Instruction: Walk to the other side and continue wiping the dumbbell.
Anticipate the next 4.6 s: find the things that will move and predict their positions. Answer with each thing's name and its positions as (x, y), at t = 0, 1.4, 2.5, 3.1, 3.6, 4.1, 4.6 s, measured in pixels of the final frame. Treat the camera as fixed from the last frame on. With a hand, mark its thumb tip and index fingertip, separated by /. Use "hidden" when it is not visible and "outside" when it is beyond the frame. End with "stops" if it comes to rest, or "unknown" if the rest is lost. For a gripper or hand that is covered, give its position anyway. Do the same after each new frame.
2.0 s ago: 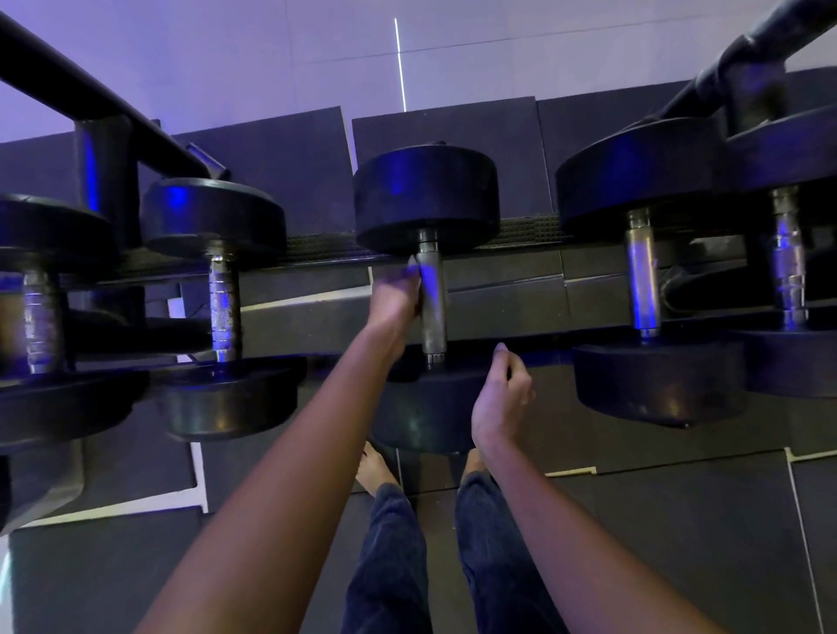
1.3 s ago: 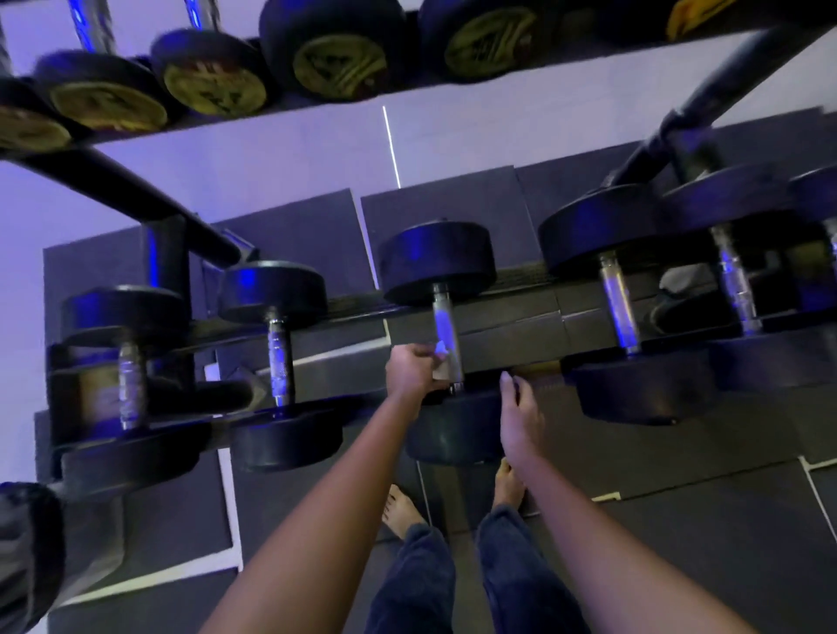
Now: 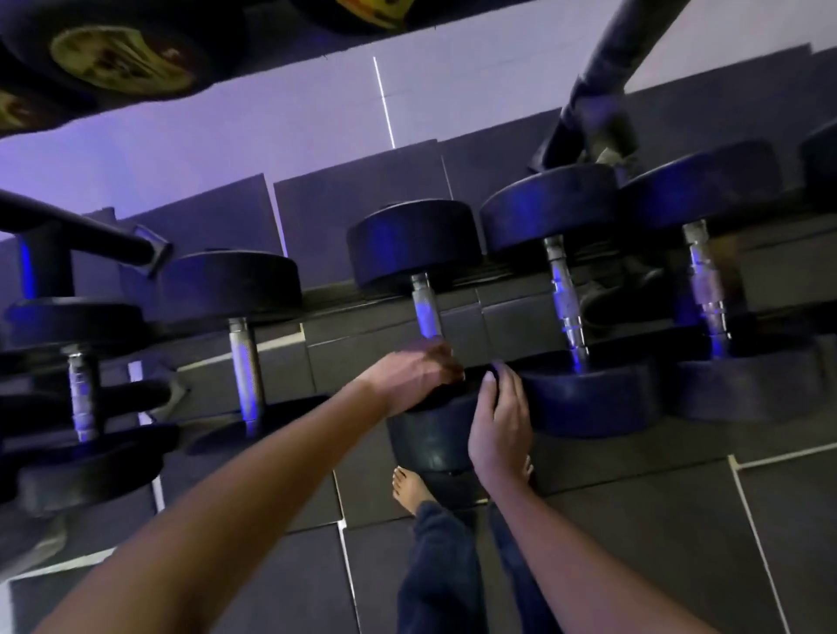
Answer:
small white wipe: hidden (425, 289) (409, 291) (427, 283) (407, 296) (434, 305) (444, 318)
left hand: (450, 383)/(454, 381) (427, 299)/(425, 292) (410, 303)/(410, 300) (444, 306)/(448, 295) (409, 307)/(409, 299) (435, 317)/(439, 309) (445, 329)/(445, 329)

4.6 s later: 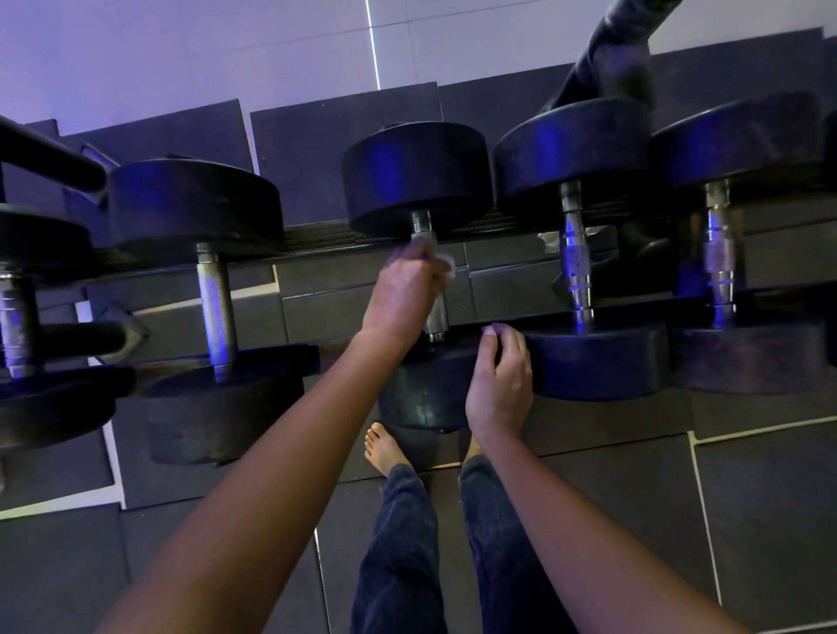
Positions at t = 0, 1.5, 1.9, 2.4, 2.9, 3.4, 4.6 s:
small white wipe: (445, 265) (437, 312) (439, 309) (443, 304) (447, 300) (412, 255) (412, 279)
left hand: (444, 277)/(443, 279) (432, 324)/(436, 318) (443, 324)/(436, 324) (443, 270)/(432, 272) (434, 317)/(449, 309) (414, 256)/(404, 252) (412, 266)/(409, 263)

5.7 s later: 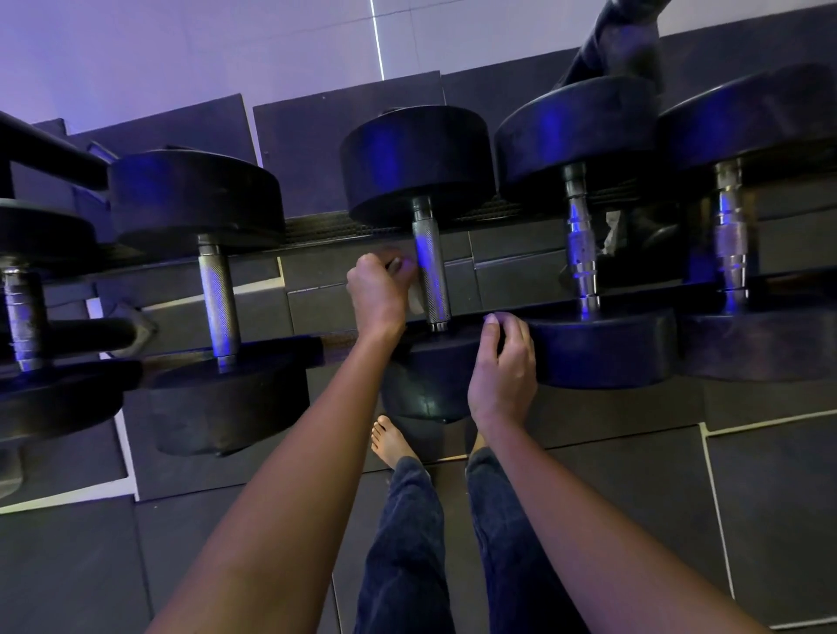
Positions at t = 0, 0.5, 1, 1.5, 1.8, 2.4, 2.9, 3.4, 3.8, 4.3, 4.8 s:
small white wipe: (413, 293) (413, 287) (412, 281) (419, 287) (522, 303) (607, 291) (589, 297) (572, 301) (562, 294) (561, 247) (559, 194)
left hand: (404, 266)/(407, 262) (406, 243)/(433, 244) (410, 261)/(414, 273) (426, 281)/(429, 267) (522, 296)/(519, 283) (616, 281)/(608, 272) (604, 284)/(588, 289) (552, 305)/(560, 306) (562, 306)/(563, 304) (558, 298)/(572, 297) (554, 211)/(560, 203)
right hand: (493, 320)/(488, 317) (493, 320)/(486, 320) (494, 318)/(489, 318) (496, 324)/(487, 331) (639, 333)/(613, 340) (681, 299)/(644, 292) (674, 305)/(640, 293) (683, 292)/(638, 298) (681, 293)/(637, 301) stops

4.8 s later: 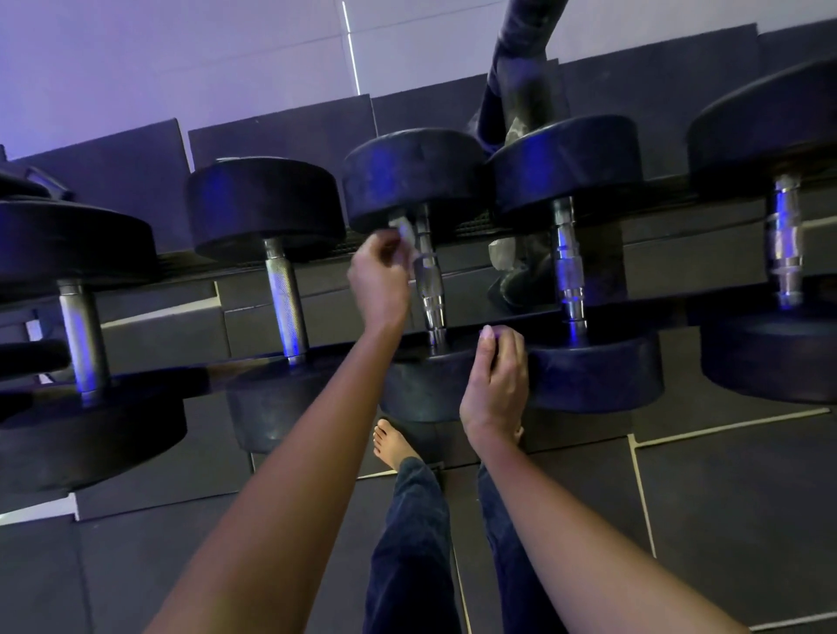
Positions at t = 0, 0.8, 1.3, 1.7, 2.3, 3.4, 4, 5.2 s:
small white wipe: (403, 233) (427, 227) (414, 228) (405, 248) (444, 309) (418, 252) (419, 315) (439, 262)
left hand: (399, 249)/(405, 241) (425, 237)/(421, 235) (411, 245)/(409, 235) (404, 255)/(405, 256) (440, 315)/(443, 316) (418, 263)/(414, 255) (416, 289)/(428, 292) (453, 311)/(445, 309)

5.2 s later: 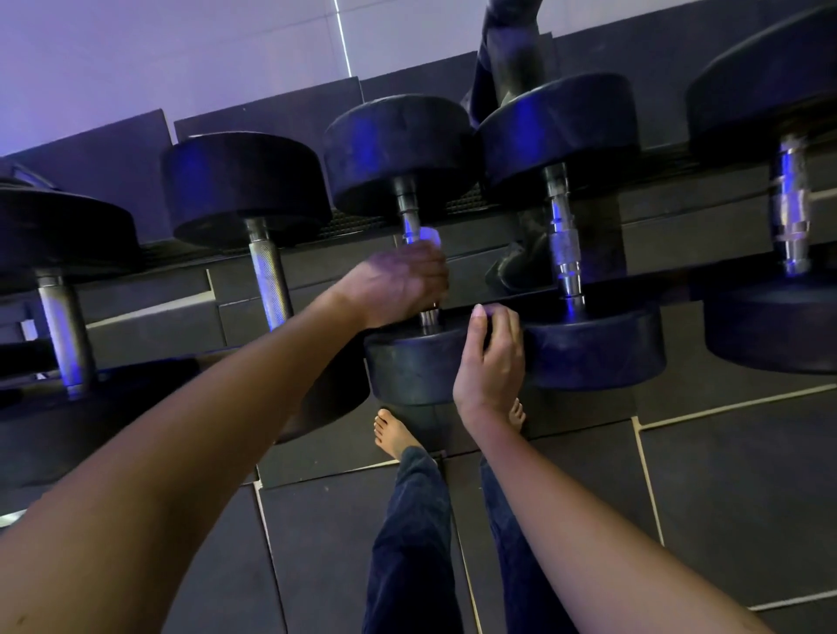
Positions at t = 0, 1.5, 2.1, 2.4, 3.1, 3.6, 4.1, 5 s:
small white wipe: (428, 239) (401, 263) (430, 304) (543, 292) (573, 297) (589, 299) (574, 263) (544, 195)
left hand: (444, 290)/(436, 289) (398, 251)/(407, 244) (437, 296)/(431, 286) (550, 277)/(545, 265) (593, 290)/(578, 288) (584, 297)/(581, 298) (546, 299)/(553, 293) (540, 209)/(541, 199)
right hand: (482, 308)/(471, 318) (481, 310)/(472, 315) (482, 334)/(482, 332) (617, 312)/(614, 303) (637, 306)/(618, 291) (667, 285)/(623, 291) stops

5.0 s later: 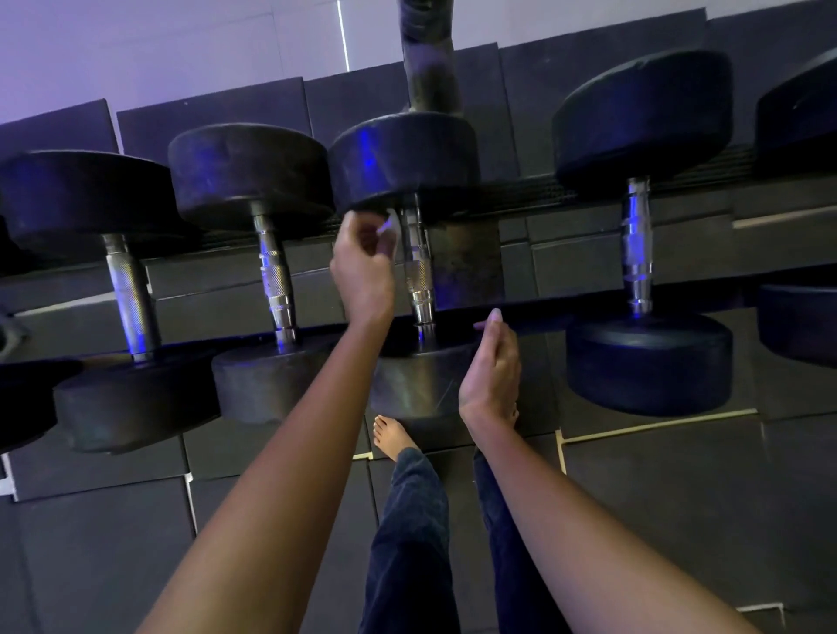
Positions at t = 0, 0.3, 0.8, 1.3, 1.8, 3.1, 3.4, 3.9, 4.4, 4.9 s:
small white wipe: (390, 225) (404, 219) (407, 218) (420, 212) (403, 219) (427, 243) (422, 240) (401, 239) (395, 252) (408, 298)
left hand: (388, 238)/(385, 229) (402, 237)/(401, 224) (410, 234)/(407, 223) (433, 242)/(437, 227) (398, 227)/(398, 223) (432, 256)/(430, 248) (427, 258)/(428, 249) (404, 245)/(401, 242) (405, 273)/(405, 267) (416, 304)/(411, 298)

